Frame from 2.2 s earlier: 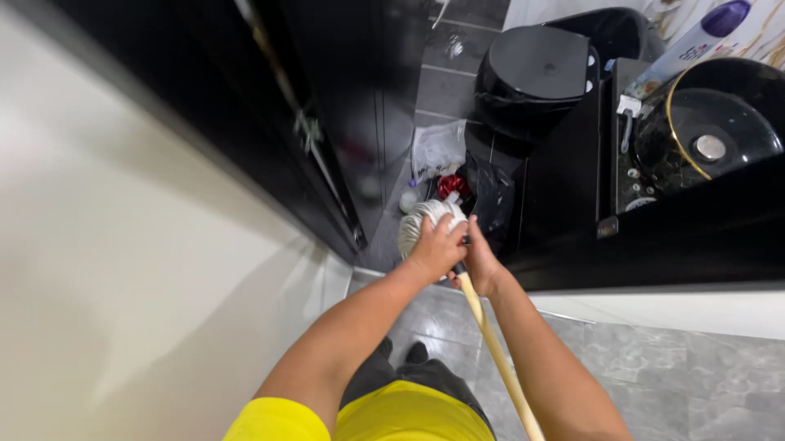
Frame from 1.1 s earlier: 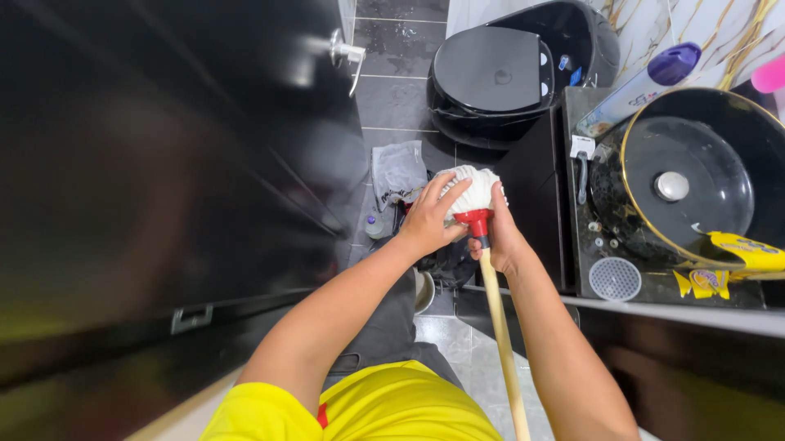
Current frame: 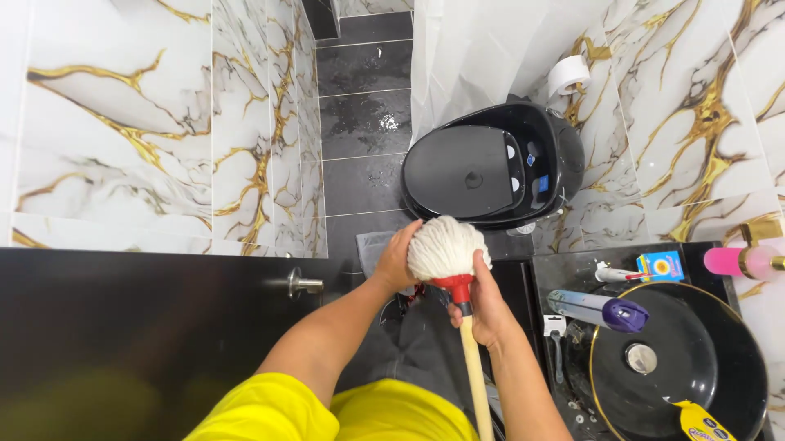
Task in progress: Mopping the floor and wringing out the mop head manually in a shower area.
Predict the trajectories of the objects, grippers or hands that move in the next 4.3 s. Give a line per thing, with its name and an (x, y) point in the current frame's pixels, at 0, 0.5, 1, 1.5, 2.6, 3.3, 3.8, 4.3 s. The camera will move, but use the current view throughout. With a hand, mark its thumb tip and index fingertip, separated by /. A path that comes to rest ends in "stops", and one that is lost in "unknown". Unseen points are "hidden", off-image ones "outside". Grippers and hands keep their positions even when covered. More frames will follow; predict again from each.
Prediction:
white string mop with wooden handle: (454, 279) (456, 230) (472, 167) (493, 159) (466, 126) (440, 57) (415, 85) (380, 26)
left hand: (434, 271)/(420, 220) (435, 208)/(399, 176) (454, 142)/(426, 125) (438, 165)/(413, 150) (393, 102)/(433, 100) (372, 53)/(421, 52) (336, 53)/(392, 43) outside
right hand: (483, 250)/(442, 273) (497, 186)/(447, 207) (517, 114)/(474, 138) (536, 87)/(487, 112) (495, 75)/(454, 105) outside/(428, 17) outside/(391, 43) outside

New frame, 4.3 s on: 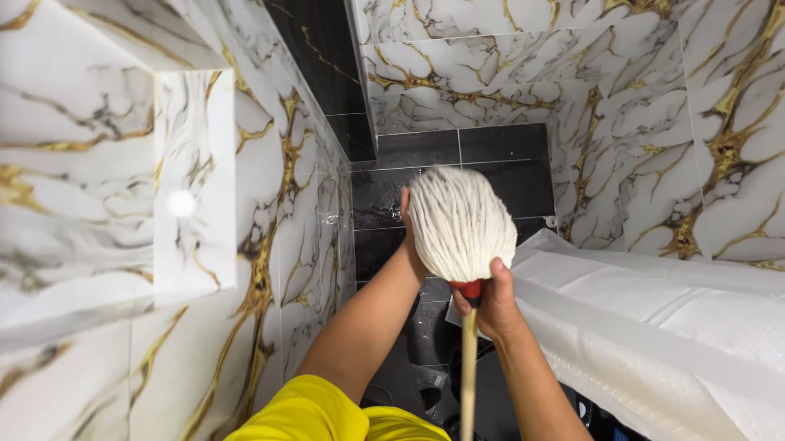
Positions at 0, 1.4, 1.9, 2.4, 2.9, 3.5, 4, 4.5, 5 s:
white string mop with wooden handle: (467, 272) (468, 263) (462, 271) (472, 246) (470, 224) (467, 220) (462, 215) (463, 210) (453, 192)
left hand: (405, 190)/(453, 178) (427, 152)/(475, 145) (403, 244)/(441, 237) (433, 191)/(461, 188) (456, 150)/(470, 151) (465, 161)/(473, 165) (458, 155)/(464, 155) (430, 139)/(443, 141) (445, 133)/(458, 131)
right hand: (501, 257)/(457, 262) (502, 261)/(462, 251) (504, 256)/(467, 244) (501, 232)/(464, 235) (506, 140)/(467, 153) (458, 155)/(458, 161) (463, 159)/(458, 159) (503, 170)/(494, 172) (467, 171)/(458, 154)

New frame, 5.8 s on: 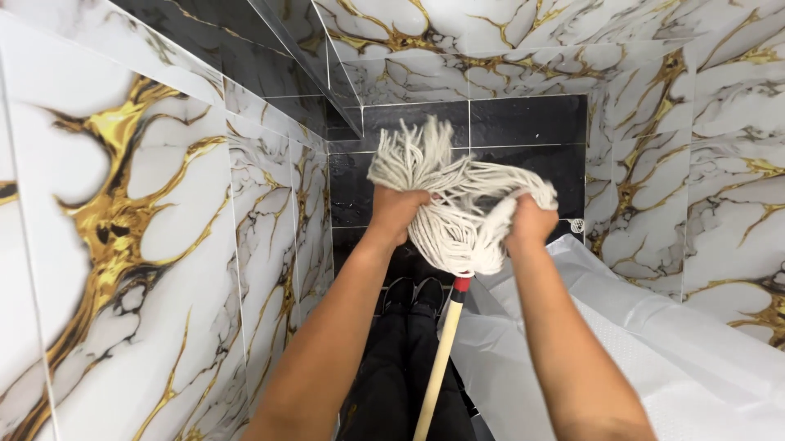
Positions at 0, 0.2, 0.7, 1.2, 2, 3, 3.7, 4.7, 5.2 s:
white string mop with wooden handle: (461, 260) (448, 253) (428, 263) (445, 255) (455, 268) (420, 256) (441, 249) (438, 256) (448, 257)
left hand: (430, 196)/(424, 168) (438, 195)/(436, 169) (464, 136)/(449, 110) (431, 201)/(408, 197) (451, 211)/(475, 198) (427, 166)/(423, 166) (429, 174)/(420, 175) (406, 165)/(439, 190) (462, 147)/(455, 136)
right hand: (516, 193)/(518, 188) (516, 208)/(522, 208) (408, 245)/(412, 214) (453, 229)/(446, 183) (467, 239)/(436, 213) (387, 223)/(394, 208) (388, 205)/(402, 192) (452, 208)/(432, 207) (440, 202)/(434, 210)

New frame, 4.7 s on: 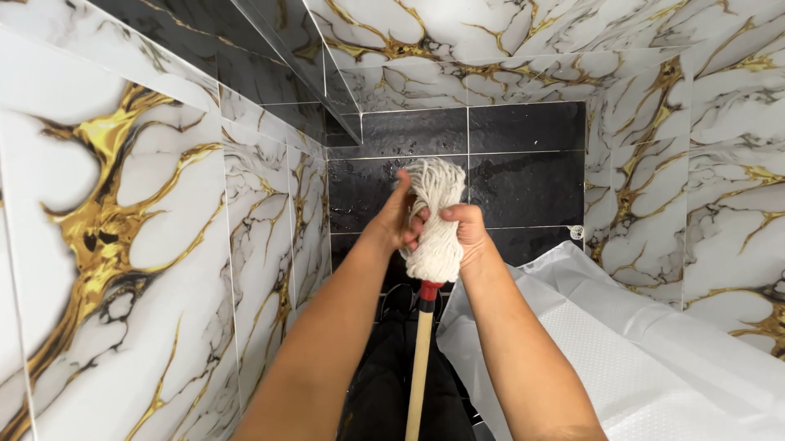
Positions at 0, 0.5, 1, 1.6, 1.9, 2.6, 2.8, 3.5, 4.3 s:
left hand: (401, 170)/(435, 195) (456, 152)/(451, 141) (453, 159)/(450, 150) (445, 167)/(442, 159) (476, 166)/(478, 136) (419, 161)/(429, 188) (434, 158)/(455, 199) (460, 157)/(451, 152) (446, 157)/(446, 157)
right hand: (446, 213)/(425, 212) (434, 207)/(428, 216) (411, 197)/(411, 191) (405, 196)/(407, 184) (439, 163)/(427, 159) (483, 181)/(453, 195) (487, 187)/(457, 202) (425, 195)/(423, 201) (400, 199)/(406, 184)

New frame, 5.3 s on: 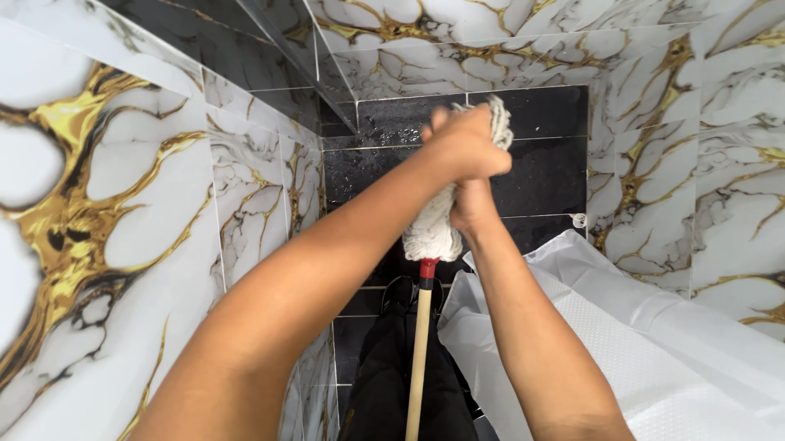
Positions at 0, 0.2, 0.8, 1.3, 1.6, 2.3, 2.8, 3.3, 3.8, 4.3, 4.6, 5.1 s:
white string mop with wooden handle: (432, 241) (436, 242) (433, 254) (436, 252) (438, 256) (440, 249) (446, 250) (443, 256) (440, 254) (445, 243) (445, 240) (442, 248)
left hand: (498, 156)/(476, 112) (449, 134)/(435, 153) (470, 132)/(481, 113) (462, 141)/(456, 134) (455, 136)/(458, 130) (476, 143)/(471, 130) (466, 141)/(479, 136) (511, 161)/(502, 162) (478, 158)/(473, 139) (490, 141)/(485, 128) (466, 118)/(480, 109) (506, 149)/(515, 136)
right hand: (445, 151)/(431, 136) (466, 168)/(442, 165) (460, 186)/(432, 179) (421, 172)/(418, 176) (421, 173)/(416, 164) (440, 172)/(432, 167) (514, 169)/(482, 187) (487, 194)/(471, 202) (435, 184)/(431, 179) (455, 171)/(450, 163) (471, 152)/(455, 163) (480, 187)/(443, 191)

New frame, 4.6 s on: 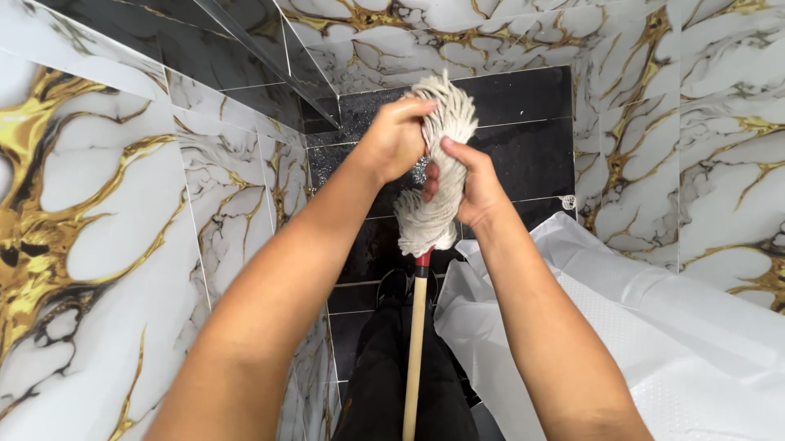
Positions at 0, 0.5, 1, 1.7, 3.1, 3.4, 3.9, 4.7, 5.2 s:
white string mop with wooden handle: (427, 232) (424, 240) (432, 235) (432, 263) (422, 244) (432, 254) (432, 243) (424, 249) (411, 244)
left hand: (438, 106)/(453, 96) (482, 135)/(491, 121) (458, 131)/(457, 120) (451, 139)/(449, 137) (462, 112)/(449, 143) (451, 132)/(442, 130) (465, 124)/(456, 125) (468, 178)/(486, 178) (438, 137)/(429, 146)
right hand: (447, 141)/(432, 152) (459, 176)/(423, 182) (421, 172)/(419, 175) (405, 190)/(415, 178) (413, 199)/(415, 200) (408, 184)/(410, 182) (425, 197)/(424, 180) (463, 188)/(439, 194) (407, 235)/(401, 218)

